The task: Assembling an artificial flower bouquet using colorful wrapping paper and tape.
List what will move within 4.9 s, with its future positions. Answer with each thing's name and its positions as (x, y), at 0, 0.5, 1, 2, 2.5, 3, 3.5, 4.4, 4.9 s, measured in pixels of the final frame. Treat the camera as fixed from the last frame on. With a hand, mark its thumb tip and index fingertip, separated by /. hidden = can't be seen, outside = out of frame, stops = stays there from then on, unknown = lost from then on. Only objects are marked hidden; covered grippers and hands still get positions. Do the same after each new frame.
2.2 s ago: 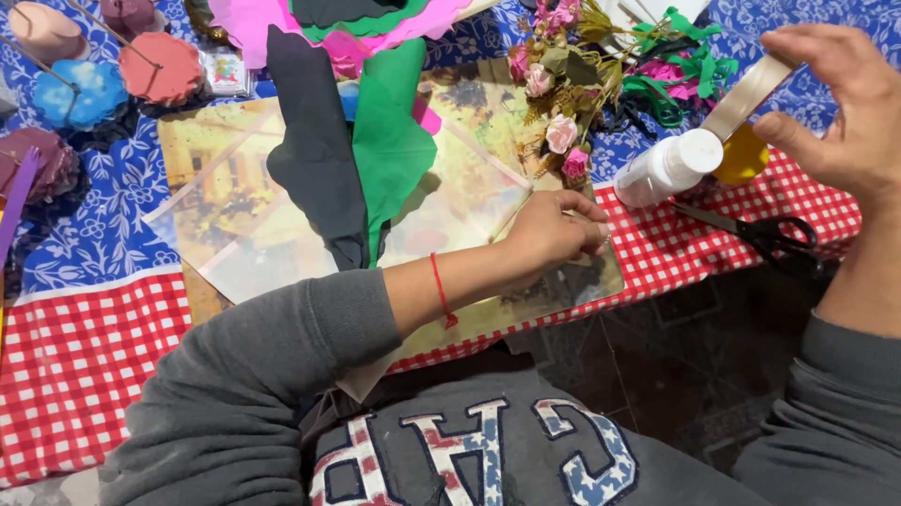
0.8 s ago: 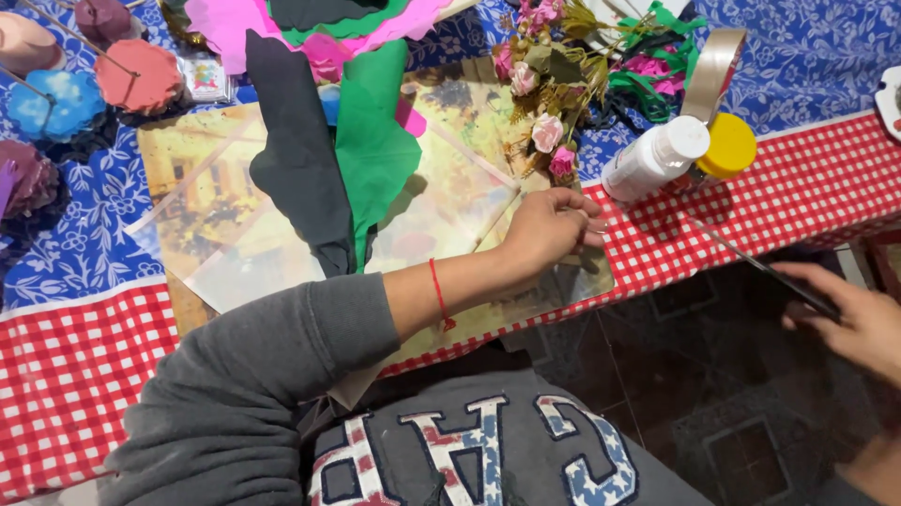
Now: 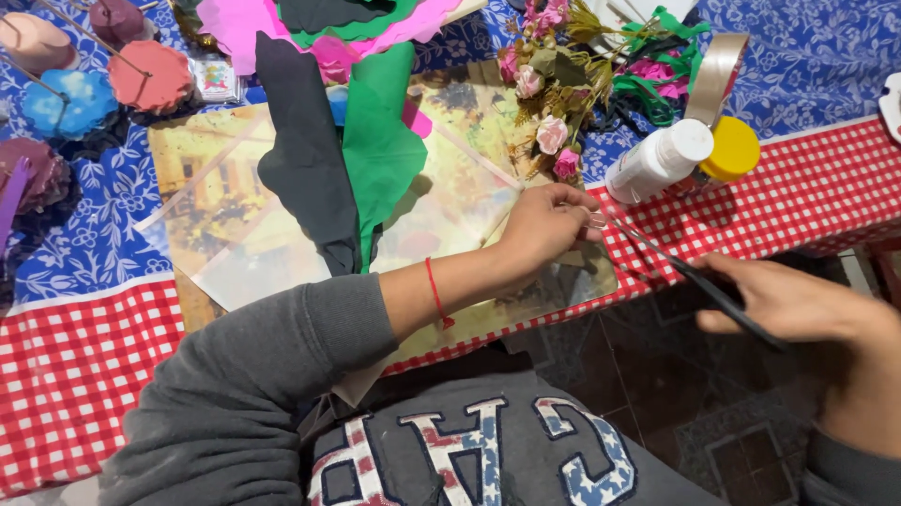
black-handled scissors: (693, 278) (671, 257) (671, 274) (616, 245) stops
bouquet wrapped in black, green and translucent paper: (342, 166) (342, 166) (342, 166) (342, 166) (342, 166) (356, 178) (363, 176) (354, 173) (352, 174)
strip of clear tape: hidden (596, 228) (569, 264) (386, 271) (356, 246) (361, 268) (364, 275) (357, 260) (354, 258)
left hand: (583, 214)/(594, 207) (585, 219)/(593, 213) (566, 247)/(562, 258) (350, 277)/(372, 266) (280, 238)/(296, 226) (390, 337)/(364, 285) (384, 328)/(362, 287) (382, 325)/(363, 287) (376, 330)/(357, 285)
right hand: (697, 324)/(690, 273) (668, 291)/(655, 258) (671, 318)/(660, 254) (406, 278)/(398, 246) (387, 241)/(393, 243) (380, 262)/(385, 267) (373, 266)/(385, 275) (376, 249)/(395, 262) (366, 251)/(409, 257)

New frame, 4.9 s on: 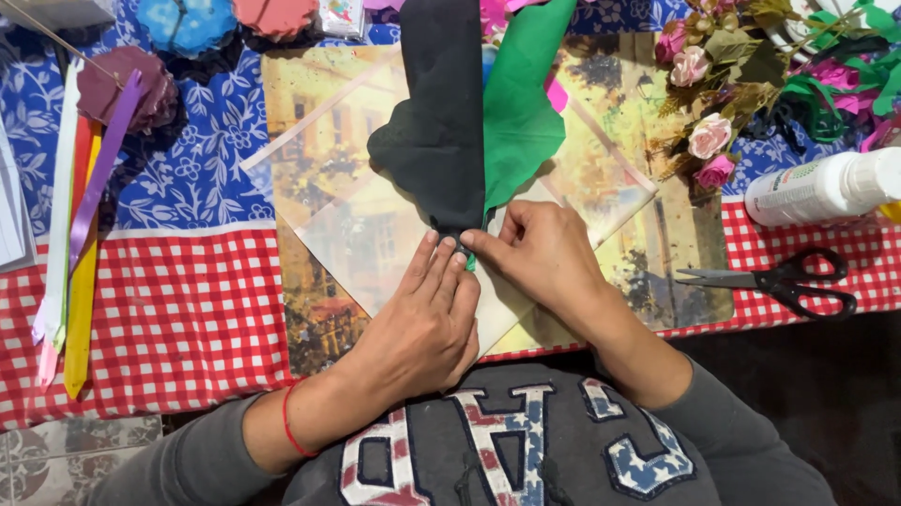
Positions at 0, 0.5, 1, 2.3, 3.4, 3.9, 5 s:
bouquet wrapped in black, green and translucent paper: (472, 152) (465, 152) (468, 153) (471, 160) (440, 166) stops
left hand: (471, 321)/(459, 272) (456, 326)/(458, 271) (448, 308)/(456, 257) (451, 303)/(453, 257) (453, 298)/(423, 247) (442, 299)/(431, 249) (453, 306)/(438, 261)
right hand: (470, 236)/(512, 250) (489, 271)/(484, 246) (473, 306)/(465, 248) (521, 249)/(512, 246) (456, 236)/(457, 207) (450, 230)/(460, 192) (465, 238)/(482, 227)

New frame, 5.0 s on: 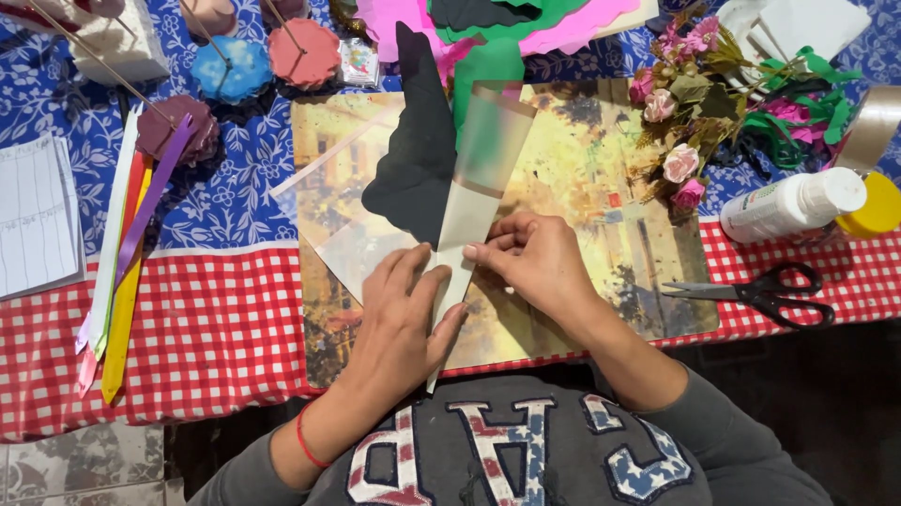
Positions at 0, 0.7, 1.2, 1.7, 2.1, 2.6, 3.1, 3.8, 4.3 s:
bouquet wrapped in black, green and translucent paper: (446, 183) (439, 186) (437, 185) (459, 157) (501, 123) (568, 109) (576, 111) (486, 149) (452, 195)
left hand: (460, 311)/(446, 269) (462, 312)/(449, 272) (458, 312)/(446, 272) (464, 319)/(453, 278) (433, 297)/(397, 250) (398, 259)/(266, 168) (431, 328)/(419, 203) (431, 300)/(420, 262) (413, 312)/(410, 281)
right hand: (471, 249)/(487, 240) (465, 253)/(463, 240) (449, 251)/(446, 238) (462, 254)/(462, 239) (494, 247)/(502, 215) (529, 250)/(536, 211) (535, 241)/(540, 220) (476, 247)/(478, 225) (454, 257)/(451, 233)

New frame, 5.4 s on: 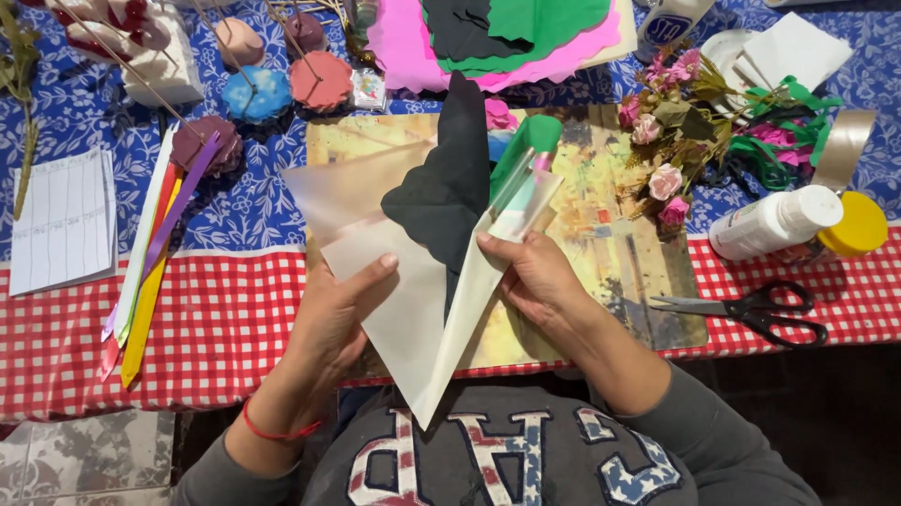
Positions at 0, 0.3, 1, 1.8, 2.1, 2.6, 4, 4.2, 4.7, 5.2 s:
bouquet wrapped in black, green and translucent paper: (453, 222) (458, 211) (472, 201) (474, 199) (474, 200) (475, 194) (476, 197) (470, 197) (466, 211) (468, 213)
left hand: (390, 258)/(382, 226) (415, 306)/(401, 262) (418, 285)/(410, 246) (391, 174)/(399, 174) (374, 157)/(398, 158) (414, 176)/(434, 163) (413, 108)/(417, 132) (298, 116)/(333, 149) (426, 317)/(423, 297) (428, 331)/(423, 323)
right hand: (484, 237)/(481, 227) (488, 223)/(487, 215) (497, 214)/(497, 208) (497, 216)/(497, 207) (496, 216)/(497, 207) (496, 216)/(495, 206) (496, 223)/(494, 215) (496, 227)/(494, 217) (516, 237)/(502, 233) (592, 194)/(601, 157)

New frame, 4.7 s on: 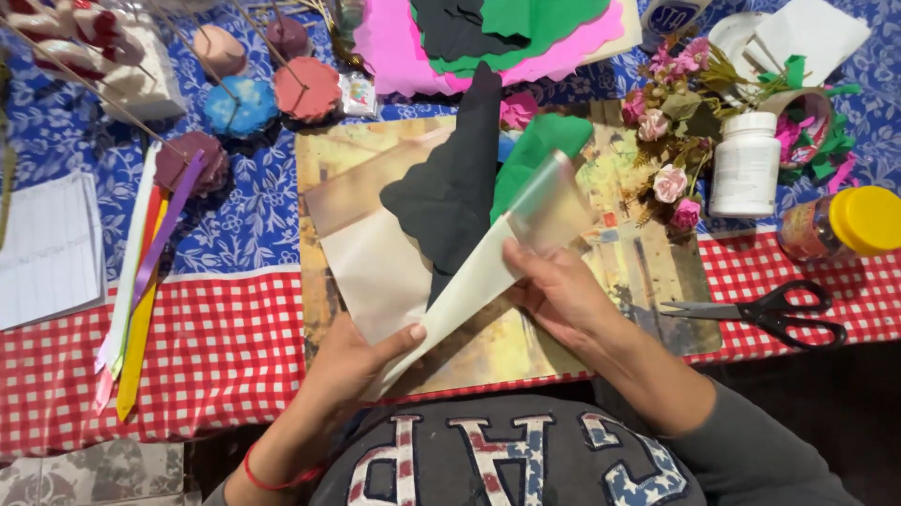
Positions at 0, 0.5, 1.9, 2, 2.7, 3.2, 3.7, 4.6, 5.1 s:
bouquet wrapped in black, green and translucent paper: (458, 218) (459, 222) (453, 224) (455, 247) (479, 232) (485, 234) (500, 231) stops
left hand: (420, 330)/(417, 307) (423, 343)/(418, 333) (424, 344)/(412, 339) (424, 345)/(410, 337) (414, 343)/(411, 314) (408, 345)/(417, 321) (401, 355)/(439, 297) (434, 346)/(425, 326) (418, 346)/(412, 330)
right hand: (511, 243)/(496, 238) (587, 200)/(596, 162) (479, 278)/(461, 267) (419, 239)/(396, 200) (469, 182)/(475, 175) (460, 163)/(467, 166) (494, 197)/(477, 186) (512, 186)/(530, 175) (515, 178)/(514, 175)

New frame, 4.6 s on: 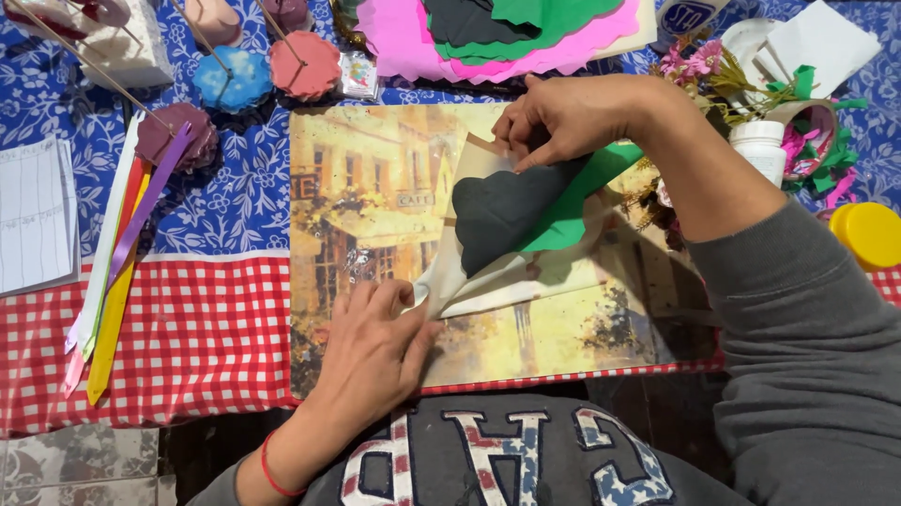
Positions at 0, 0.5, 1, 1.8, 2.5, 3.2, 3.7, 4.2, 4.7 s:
bouquet wrapped in black, green and translucent paper: (518, 219) (513, 218) (515, 200) (509, 195) (531, 184) (534, 163) (549, 121) (524, 124) (539, 130)
left hand: (441, 334)/(432, 313) (423, 333)/(419, 317) (428, 303)/(417, 305) (437, 286)/(413, 247) (470, 286)/(468, 249) (452, 315)/(454, 285) (483, 300)/(480, 257) (481, 305)/(497, 277) (474, 296)/(479, 249)
right hand: (525, 172)/(543, 162) (528, 165)/(527, 161) (534, 242)/(537, 229) (522, 316)/(527, 303) (503, 247)/(492, 240) (499, 313)/(494, 278) (534, 264)/(532, 244) (536, 281)/(548, 256) (534, 270)/(534, 255)

